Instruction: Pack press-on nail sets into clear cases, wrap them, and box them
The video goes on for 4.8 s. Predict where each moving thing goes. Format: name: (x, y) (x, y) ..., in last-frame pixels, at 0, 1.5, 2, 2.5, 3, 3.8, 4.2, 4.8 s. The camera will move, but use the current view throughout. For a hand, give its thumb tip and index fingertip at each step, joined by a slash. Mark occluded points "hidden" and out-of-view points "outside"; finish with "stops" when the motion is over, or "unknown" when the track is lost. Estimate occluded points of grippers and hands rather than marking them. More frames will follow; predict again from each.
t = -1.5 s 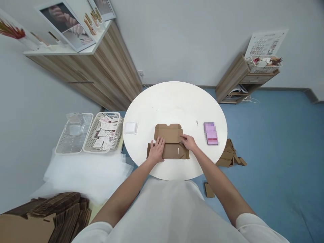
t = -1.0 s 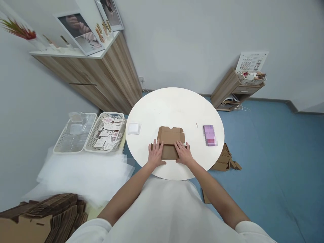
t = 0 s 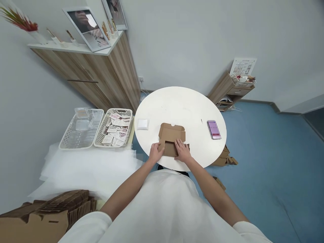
brown cardboard mailer box: (172, 142) (172, 142) (176, 142) (182, 142) (185, 138) (189, 132) stops
left hand: (163, 148)/(160, 143) (166, 159)/(164, 139) (173, 159)/(169, 139) (180, 160)/(175, 140) (183, 156)/(172, 142) (181, 146)/(181, 140) (178, 149)/(175, 144) (141, 132)/(136, 130)
right hand: (176, 158)/(175, 140) (183, 153)/(191, 142) (189, 148)/(190, 145) (192, 150)/(192, 146) (195, 147)/(195, 144) (199, 143)/(197, 143) (203, 143)/(203, 141) (160, 137)/(160, 134)

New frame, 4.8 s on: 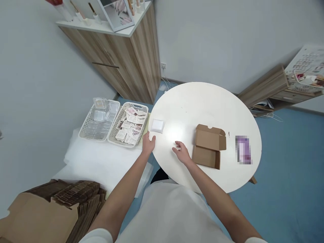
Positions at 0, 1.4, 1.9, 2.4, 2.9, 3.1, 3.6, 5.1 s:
brown cardboard mailer box: (209, 147) (209, 147) (209, 147) (209, 147) (209, 147) (209, 147) (208, 144) (203, 154)
white foam-wrapped case: (158, 126) (205, 159) (215, 163) (217, 164) (222, 166) (222, 166) (222, 166) hidden
left hand: (155, 136)/(149, 131) (194, 158)/(190, 150) (203, 163)/(203, 153) (203, 165)/(203, 160) (192, 143)/(188, 140) (194, 136)/(192, 138) (194, 137)/(195, 138) (194, 157)/(189, 149)
right hand: (174, 148)/(175, 142) (206, 162)/(207, 157) (212, 164)/(212, 158) (210, 164)/(208, 157) (232, 149)/(224, 148) (234, 143)/(221, 143) (232, 146)/(220, 142) (216, 161)/(216, 155)

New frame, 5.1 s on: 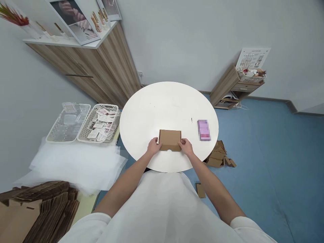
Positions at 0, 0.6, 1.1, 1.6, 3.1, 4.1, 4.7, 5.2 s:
brown cardboard mailer box: (170, 140) (169, 138) (169, 136) (169, 135) (163, 147) (169, 153) (237, 167) hidden
left hand: (161, 143)/(158, 138) (160, 148)/(159, 136) (159, 135)/(159, 131) (159, 135)/(160, 130) (158, 157)/(152, 143) (161, 148)/(163, 149) (231, 159)/(223, 155) (218, 163)/(211, 157)
right hand: (180, 143)/(181, 140) (180, 147)/(181, 137) (181, 131)/(182, 139) (181, 129)/(182, 137) (171, 156)/(174, 148) (180, 155)/(182, 153) (246, 174)/(249, 170) (229, 164)/(232, 159)

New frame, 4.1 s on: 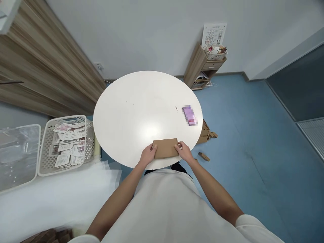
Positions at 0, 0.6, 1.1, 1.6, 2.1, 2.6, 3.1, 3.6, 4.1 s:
brown cardboard mailer box: (166, 148) (202, 141) hidden hidden hidden hidden hidden hidden hidden
left hand: (156, 146)/(157, 146) (219, 134)/(211, 133) (210, 142)/(202, 138) (163, 150)/(159, 146) (108, 179)/(105, 173) (86, 185)/(84, 180) (66, 153)/(65, 151) (71, 140)/(74, 142) (61, 152)/(67, 153)
right hand: (176, 146)/(177, 144) (231, 142)/(231, 138) (217, 139)/(218, 133) (178, 140)/(175, 137) (132, 163)/(131, 160) (110, 157)/(110, 155) (82, 151)/(78, 147) (77, 146)/(70, 141) (72, 151)/(69, 147)

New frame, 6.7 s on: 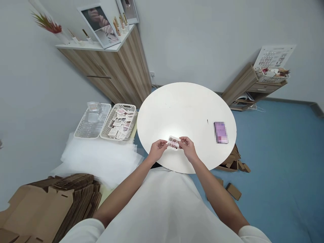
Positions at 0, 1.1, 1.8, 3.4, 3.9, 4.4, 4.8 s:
card of press-on nails: (174, 143) (158, 141) (150, 140) (146, 130) stops
left hand: (168, 145)/(168, 142) (154, 147)/(154, 135) (147, 145)/(147, 138) (144, 141)/(142, 131) (144, 147)/(142, 140) (125, 168)/(125, 163) (101, 168)/(102, 161)
right hand: (179, 142)/(180, 139) (160, 148)/(163, 136) (150, 146)/(154, 136) (146, 140)/(152, 130) (156, 144)/(158, 138) (144, 151)/(145, 149) (108, 159)/(110, 155)

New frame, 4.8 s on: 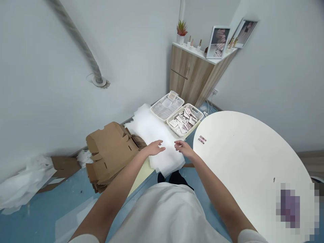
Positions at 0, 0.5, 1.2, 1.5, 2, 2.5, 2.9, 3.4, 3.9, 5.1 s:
clear plastic case: hidden hidden (172, 108) (170, 108) (173, 120) (201, 158) (232, 179) (260, 195) (261, 198) (259, 196)
left hand: (165, 148)/(163, 142) (165, 120)/(163, 117) (172, 111)/(168, 111) (169, 110)/(164, 109) (169, 120)/(165, 112) (193, 158)/(192, 153) (232, 183)/(231, 179) (254, 204)/(248, 175) (257, 207)/(259, 188) (252, 208)/(251, 187)
right hand: (175, 146)/(174, 143) (176, 115)/(175, 114) (174, 110)/(174, 106) (174, 107)/(174, 105) (176, 123)/(176, 123) (207, 163)/(206, 164) (230, 189)/(232, 183) (271, 205)/(268, 203) (271, 209)/(268, 202) (275, 195)/(264, 194)

